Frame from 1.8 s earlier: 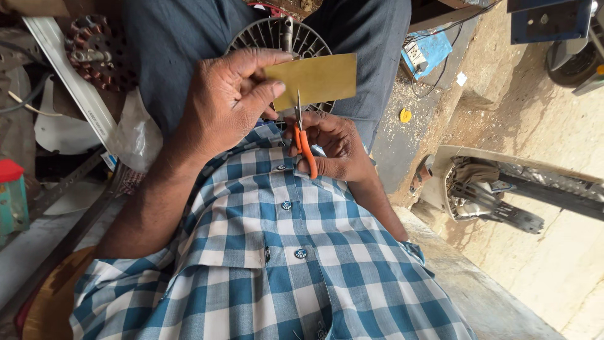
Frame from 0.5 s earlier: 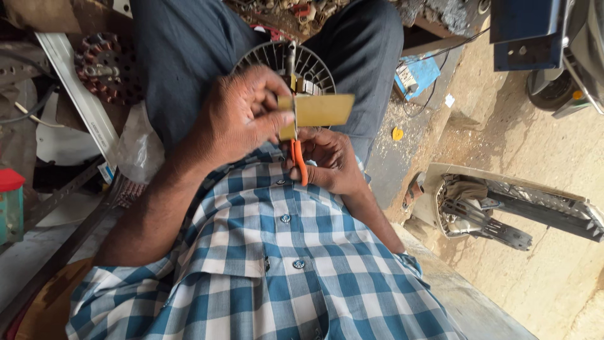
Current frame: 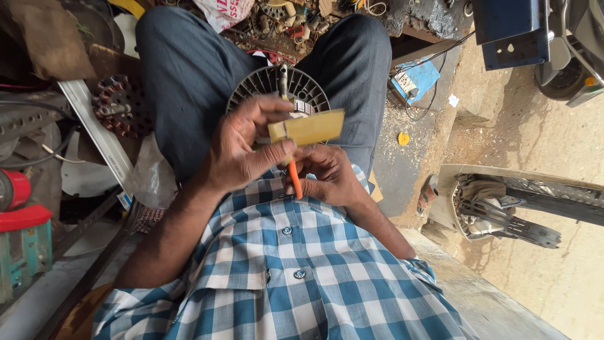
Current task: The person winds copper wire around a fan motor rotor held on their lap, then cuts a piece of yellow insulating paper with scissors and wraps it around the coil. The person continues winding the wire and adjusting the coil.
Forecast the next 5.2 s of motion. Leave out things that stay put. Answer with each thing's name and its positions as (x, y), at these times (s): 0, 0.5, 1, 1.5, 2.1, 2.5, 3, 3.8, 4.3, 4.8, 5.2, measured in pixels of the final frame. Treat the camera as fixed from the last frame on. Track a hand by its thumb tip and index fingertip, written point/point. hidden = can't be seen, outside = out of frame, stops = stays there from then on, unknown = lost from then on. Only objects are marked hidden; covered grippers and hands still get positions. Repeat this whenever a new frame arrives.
orange-handled scissors: (293, 170) (296, 173) (307, 164) (321, 163) stops
yellow insulating paper sheet: (313, 127) (293, 122) hidden hidden hidden hidden hidden hidden hidden hidden hidden
small yellow paper strip: (278, 138) hidden hidden hidden (285, 136) (286, 129) (288, 126) (287, 111) hidden hidden hidden
fan motor rotor with shaft: (296, 106) (296, 106) (296, 106) (296, 106) (296, 106) (296, 106) (296, 106) (291, 108) (313, 113) (310, 118) (310, 118)
left hand: (290, 145)/(288, 109) (261, 109)/(268, 102) unknown
right hand: (297, 188)/(288, 157) (302, 189)/(291, 163) (317, 182)/(312, 173) (311, 146)/(315, 130) (297, 149)/(299, 139) (296, 142)/(297, 129) (295, 143)/(298, 123) (286, 131)/(309, 80) (287, 129)/(303, 86) (292, 133)/(302, 90) (295, 135)/(304, 91)

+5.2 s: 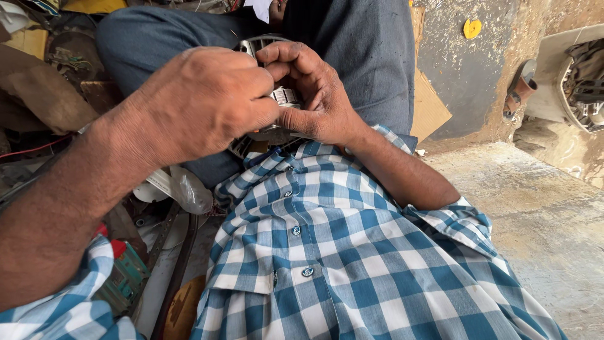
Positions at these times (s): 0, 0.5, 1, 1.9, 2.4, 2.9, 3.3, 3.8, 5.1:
small yellow paper strip: hidden hidden hidden hidden hidden hidden (276, 160) (293, 150) (298, 112)
fan motor rotor with shaft: (283, 98) (284, 97) (263, 103) (271, 97) (287, 88) (263, 100) (269, 100) stops
left hand: (267, 99)/(253, 109) (264, 104)/(245, 120) (247, 99)/(249, 46) (271, 105)/(265, 90) (287, 103)/(277, 98) (271, 149)/(265, 137) (262, 158)/(255, 141) (278, 168)/(281, 168) (295, 120)/(288, 102)
right hand: (275, 122)/(269, 61) (272, 116)/(269, 63) (268, 112)/(264, 75) (286, 125)/(279, 88) (292, 101)/(287, 75) (289, 96)/(284, 74) (299, 167)/(289, 143) (312, 150)/(303, 136) (307, 118)/(301, 98)

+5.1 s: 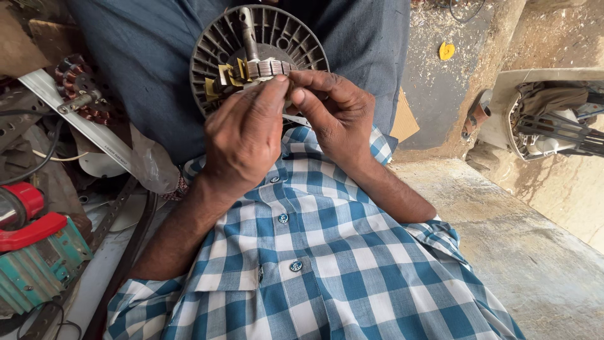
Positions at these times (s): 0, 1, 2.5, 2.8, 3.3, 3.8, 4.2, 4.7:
small yellow paper strip: (289, 90) (288, 70) hidden hidden hidden hidden hidden (276, 70)
fan motor rotor with shaft: (257, 73) (260, 74) (264, 93) (260, 102) (254, 100) (256, 102) (268, 78) (262, 76)
left hand: (285, 97)/(282, 75) (270, 85)/(236, 24) (288, 72)/(249, 67) (290, 67)/(263, 57) (299, 63)/(291, 53) (275, 57)/(285, 47) (284, 87)/(262, 31) (286, 87)/(264, 26)
right hand: (297, 99)/(294, 76) (278, 93)/(281, 60) (273, 102)/(275, 76) (275, 102)/(270, 72) (273, 101)/(274, 79) (275, 94)/(277, 73) (279, 98)/(282, 62) (287, 111)/(283, 70)

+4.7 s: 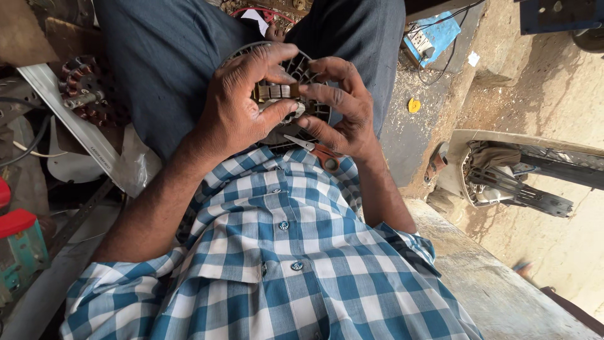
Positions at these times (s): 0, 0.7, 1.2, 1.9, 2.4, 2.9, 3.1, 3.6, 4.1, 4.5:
fan motor rotor with shaft: (277, 95) (283, 91) (291, 98) (272, 96) (275, 108) (272, 98) (278, 96) (284, 100) (283, 104) (274, 97)
left hand: (299, 106)/(294, 54) (291, 107)/(287, 88) (293, 103)/(293, 93) (263, 103)/(259, 62) (261, 107)/(254, 97) (263, 107)/(262, 94) (269, 110)/(267, 92) (277, 102)/(286, 88) (273, 105)/(284, 85) (255, 112)/(254, 95)
right hand: (297, 126)/(301, 91) (293, 116)/(298, 84) (296, 106)/(300, 99) (320, 102)/(313, 69) (298, 106)/(294, 91) (290, 98)/(294, 87) (290, 95)/(293, 85) (301, 90)/(301, 84) (299, 81)/(298, 72) (299, 83)/(298, 77)

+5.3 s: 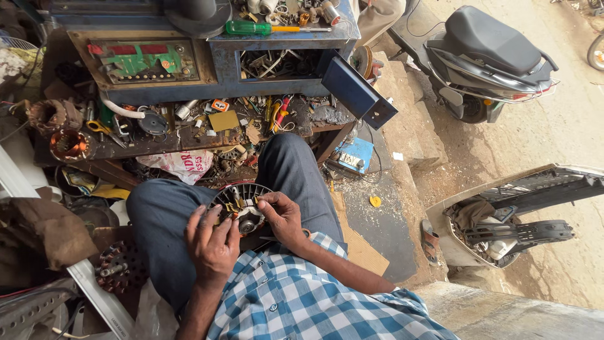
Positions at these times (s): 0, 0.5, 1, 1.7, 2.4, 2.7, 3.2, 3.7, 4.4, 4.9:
left hand: (235, 220)/(229, 219) (239, 221)/(228, 213) (242, 212)/(238, 201) (239, 209)/(237, 203) (247, 209)/(245, 199) (246, 205)/(243, 196) (183, 207)/(160, 194) (186, 219)/(173, 209) stops
right hand: (257, 199)/(255, 197) (257, 202)/(256, 199) (247, 206)/(246, 195) (245, 210)/(246, 203) (257, 212)/(258, 204) (260, 218)/(254, 203) (281, 179)/(284, 158) (280, 176)/(280, 164) stops

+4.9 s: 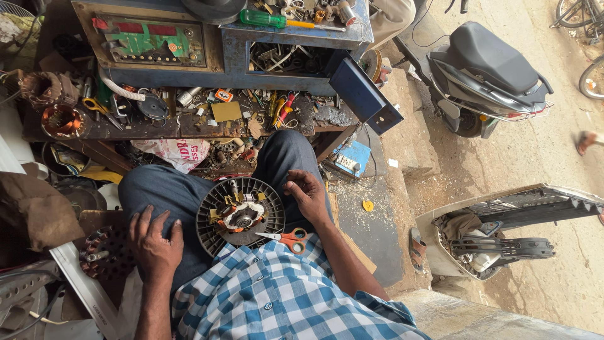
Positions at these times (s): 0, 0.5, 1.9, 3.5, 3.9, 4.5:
copper wire coil: hidden hidden hidden (250, 184) (267, 177) hidden
left hand: (182, 210)/(170, 199) (183, 207)/(170, 196) (217, 201)/(214, 192) (254, 184)/(247, 184) (253, 214)/(251, 213) (251, 191)/(253, 187)

